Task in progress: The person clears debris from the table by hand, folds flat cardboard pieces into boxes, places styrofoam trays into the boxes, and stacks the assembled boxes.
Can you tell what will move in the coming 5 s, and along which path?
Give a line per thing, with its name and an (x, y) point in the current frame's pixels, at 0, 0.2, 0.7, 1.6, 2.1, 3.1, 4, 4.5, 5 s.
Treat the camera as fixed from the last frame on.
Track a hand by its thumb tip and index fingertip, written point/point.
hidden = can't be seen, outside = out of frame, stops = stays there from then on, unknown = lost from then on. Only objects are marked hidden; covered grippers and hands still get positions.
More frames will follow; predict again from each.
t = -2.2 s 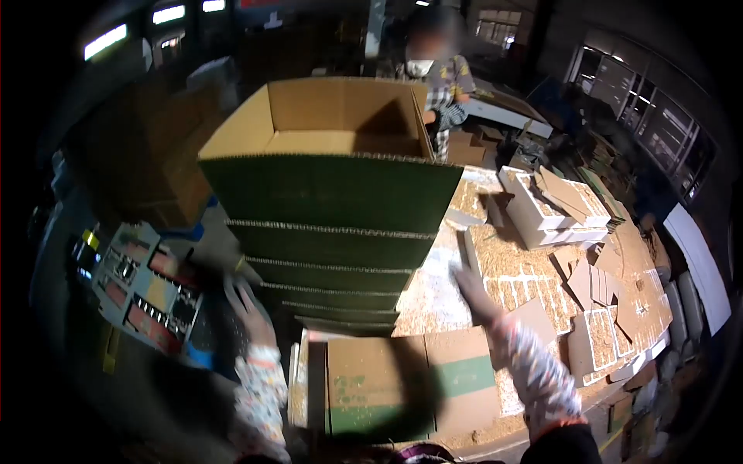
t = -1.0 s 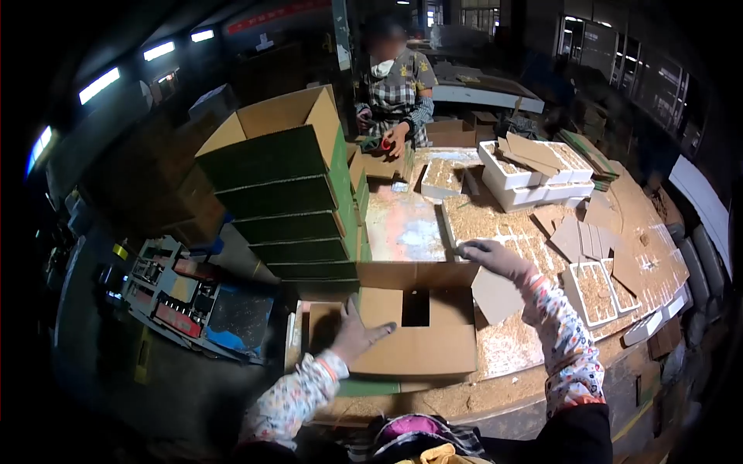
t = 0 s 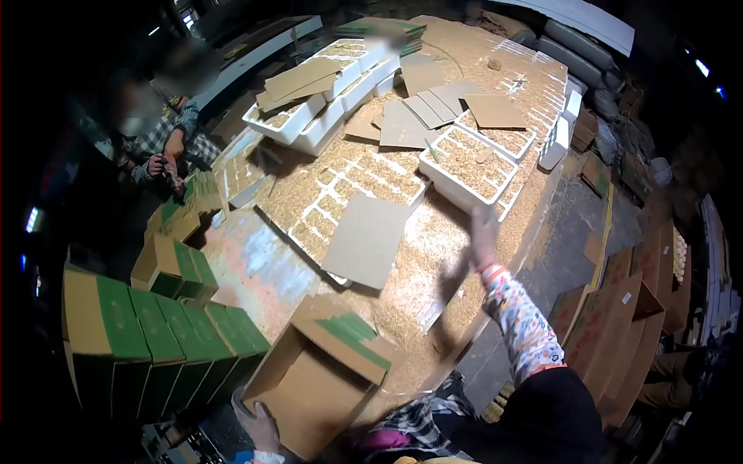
green and brown cardboard box: (311, 386) (313, 382) (314, 385) (333, 388) (302, 373) (281, 396) (62, 249) (65, 318) (65, 318)
green and brown cardboard box: hidden hidden hidden hidden hidden hidden (286, 407) (286, 407) (349, 367)
stack of flattened boxes: (348, 331) (348, 331) (348, 331) (348, 331) (348, 331) (348, 331) (348, 331) (323, 381) (374, 351)
sawdust-filled styrofoam tray: (468, 166) (466, 162) (453, 165) (259, 377) (301, 376) hidden hidden hidden hidden
flat cardboard sheet: (366, 240) (366, 240) (366, 240) (361, 238) (359, 236) (311, 371) hidden hidden hidden
left hand: (257, 405)/(240, 390) (255, 405)/(236, 389) (256, 405)/(235, 389) (226, 371)/(226, 366) (239, 392)/(233, 385) (273, 412)/(252, 400) (105, 402)/(96, 400) (220, 417)/(212, 420) (310, 396)/(310, 389)
right hand: (464, 212)/(481, 207) (484, 180)/(496, 185) (460, 186)/(469, 189) (265, 378)/(276, 378) (351, 295)/(327, 280) (295, 371)/(279, 354) (96, 238)/(99, 224) (268, 324)/(284, 302) (412, 311)/(423, 285)

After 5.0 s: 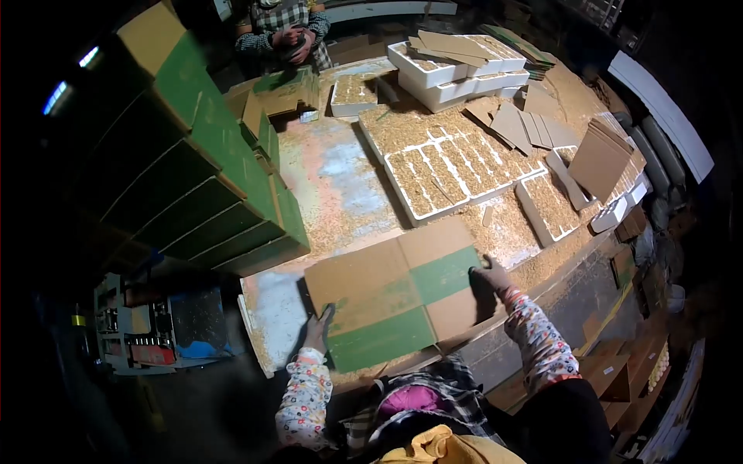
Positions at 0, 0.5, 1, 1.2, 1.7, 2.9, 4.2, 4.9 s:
green and brown cardboard box: (395, 292) (492, 196) (462, 196) (463, 207) (493, 202) (537, 234) (501, 208) (523, 253)
stack of flattened boxes: (395, 302) (443, 298) stops
sawdust-filled styrofoam tray: (572, 176) (572, 176) (572, 176) (572, 176) (572, 176) (572, 176) (575, 166) (497, 196)
flat cardboard sheet: (600, 160) (614, 183) (625, 205) (619, 196) (615, 133) hidden hidden hidden
left hand: (328, 308)/(328, 303) (403, 214)/(382, 203) (370, 249)/(365, 241) (385, 276)/(380, 271) (417, 260)/(412, 254) (490, 234)/(433, 217) (448, 203)/(440, 181) (424, 179)/(439, 178)
right hand: (469, 270)/(482, 256) (527, 166)/(521, 166) (551, 219)/(556, 188) (564, 206)/(563, 185) (572, 119)/(573, 109) (554, 180)/(528, 159) (587, 185)/(580, 185) (552, 199)/(538, 186)

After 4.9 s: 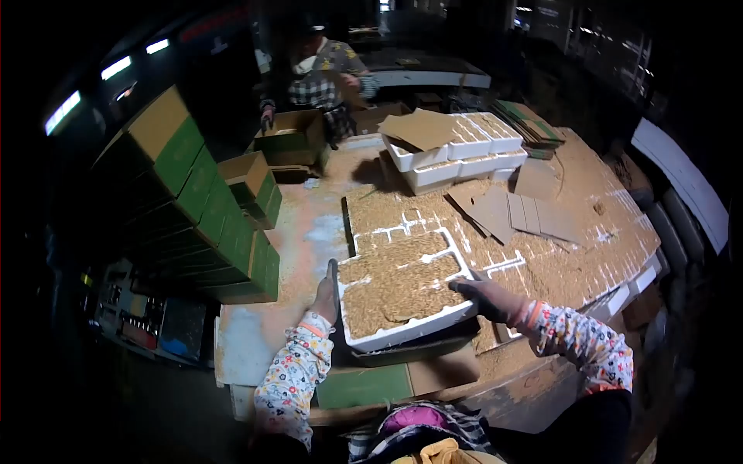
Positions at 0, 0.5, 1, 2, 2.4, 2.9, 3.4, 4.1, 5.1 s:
green and brown cardboard box: (412, 346) (407, 313) (410, 315) (403, 317) (317, 165) (120, 124) (144, 115) stops
green and brown cardboard box: (395, 380) (395, 380) (395, 380) (395, 380) (395, 380) (395, 380) (395, 380) (395, 286) (394, 312)
sawdust-filled styrofoam tray: (404, 288) (408, 313) (408, 313) hidden hidden hidden hidden hidden hidden
flat cardboard sheet: (491, 215) (491, 215) (466, 212) (390, 323) hidden hidden hidden hidden hidden
left hand: (335, 262)/(356, 264) (355, 283)/(352, 273) (363, 282)/(354, 275) (374, 319)/(351, 319) (158, 220)/(129, 212) (108, 192)/(101, 194) (204, 268)/(184, 244) (312, 290)/(304, 267) (361, 304)/(338, 294)
right hand: (455, 299)/(450, 283) (481, 264)/(486, 235) (471, 239)/(475, 229) (434, 311)/(434, 300) (385, 202)/(383, 184) (156, 108)/(162, 105) (411, 322)/(433, 300) (489, 253)/(500, 255) (449, 321)/(454, 285)

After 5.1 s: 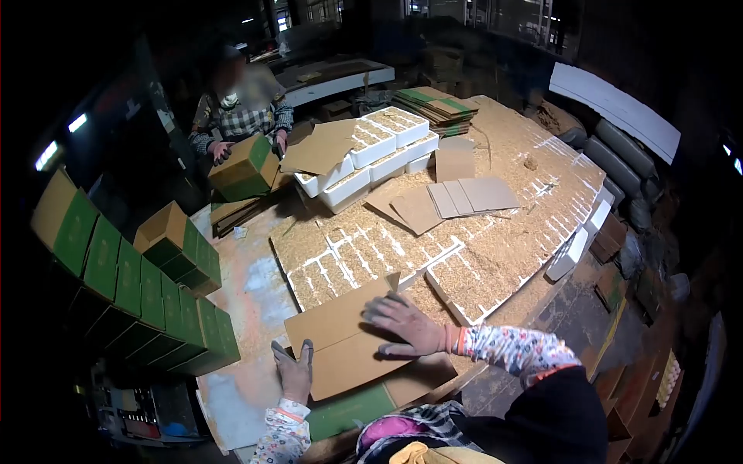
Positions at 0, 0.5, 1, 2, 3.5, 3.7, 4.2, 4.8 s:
green and brown cardboard box: (346, 339) (336, 339) (328, 343) (347, 363) (324, 342) (326, 332) (338, 335) (230, 401)
sawdust-filled styrofoam tray: (476, 278) (476, 278) (464, 289) (324, 317) hidden hidden hidden hidden
flat cardboard sheet: (417, 209) (417, 209) (417, 209) (417, 209) (321, 339) (331, 334) (337, 343) (233, 402)
left hand: (305, 346)/(283, 342) (287, 354)/(264, 331) (286, 334)/(273, 306) (268, 318)/(271, 308) (302, 354)/(297, 332) (325, 362)/(320, 340) (293, 356)/(286, 356) (268, 450)/(271, 447)
right hand: (388, 341)/(382, 304) (376, 319)/(381, 304) (493, 296)/(500, 301) (347, 292)/(344, 285) (314, 385)/(319, 366) (347, 358)/(341, 333) (381, 308)/(379, 299) (257, 383)/(260, 377)

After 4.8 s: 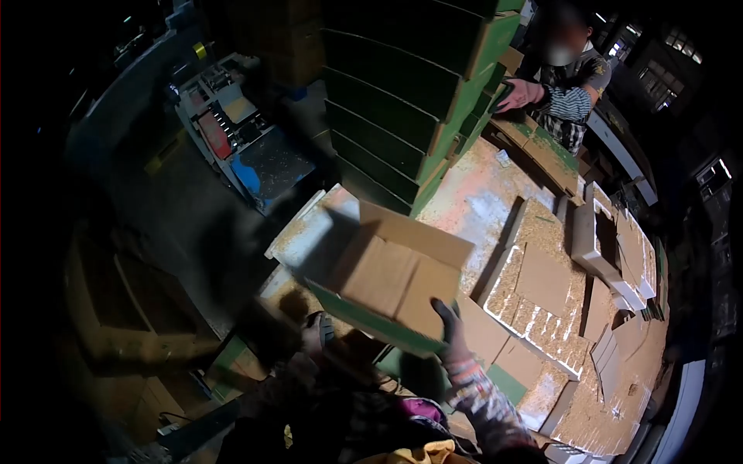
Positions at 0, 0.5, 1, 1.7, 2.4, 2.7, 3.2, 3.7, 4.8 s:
green and brown cardboard box: (389, 278) (346, 215) stops
green and brown cardboard box: (493, 354) (493, 354) (565, 370) (548, 408) (535, 410) (546, 392) (535, 389) (536, 371) (498, 345)
flat cardboard sheet: (383, 276) (341, 214) (341, 214) (341, 214) (341, 214) (341, 214) hidden hidden hidden
left hand: (322, 315)/(329, 319) (418, 316)/(410, 287) (533, 316)/(522, 293) (532, 358)/(521, 345) (522, 400)/(525, 381) (528, 388)/(511, 374) (513, 372)/(497, 322) (460, 363)/(481, 348) (509, 315)/(531, 291)
right hand: (440, 306)/(438, 297) (510, 342)/(531, 339) (603, 388)/(605, 384) (601, 396)/(597, 396) (599, 369)/(595, 368) (588, 362)/(590, 355) (574, 381)/(577, 363) (552, 385)/(574, 365) (566, 434)/(571, 426)

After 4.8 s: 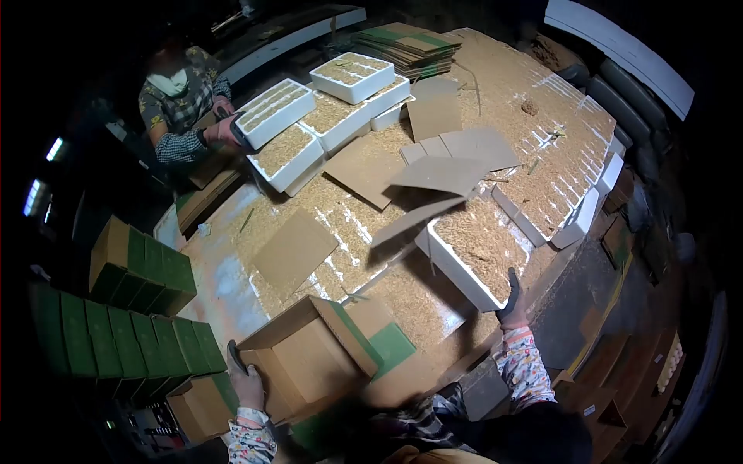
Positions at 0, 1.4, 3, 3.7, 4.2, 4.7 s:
green and brown cardboard box: (308, 360) (307, 348) (216, 398) (183, 416) stops
green and brown cardboard box: (389, 354) (389, 354) (389, 354) (389, 354) (318, 320) (348, 322)
sawdust-filled styrofoam tray: (476, 249) (310, 351) hidden hidden hidden hidden
flat cardboard sheet: (439, 175) (356, 179) (206, 407) (177, 426) stops
left hand: (249, 369)/(231, 342) (255, 347)/(242, 342) (201, 429)/(192, 429) (267, 393)/(247, 388) (223, 387)/(219, 383) (299, 409)/(252, 383)
right hand: (505, 276)/(501, 262) (377, 215)/(374, 206) (248, 388)/(249, 382) (351, 331)/(371, 309) (366, 317)/(374, 296) (337, 338)/(341, 309)

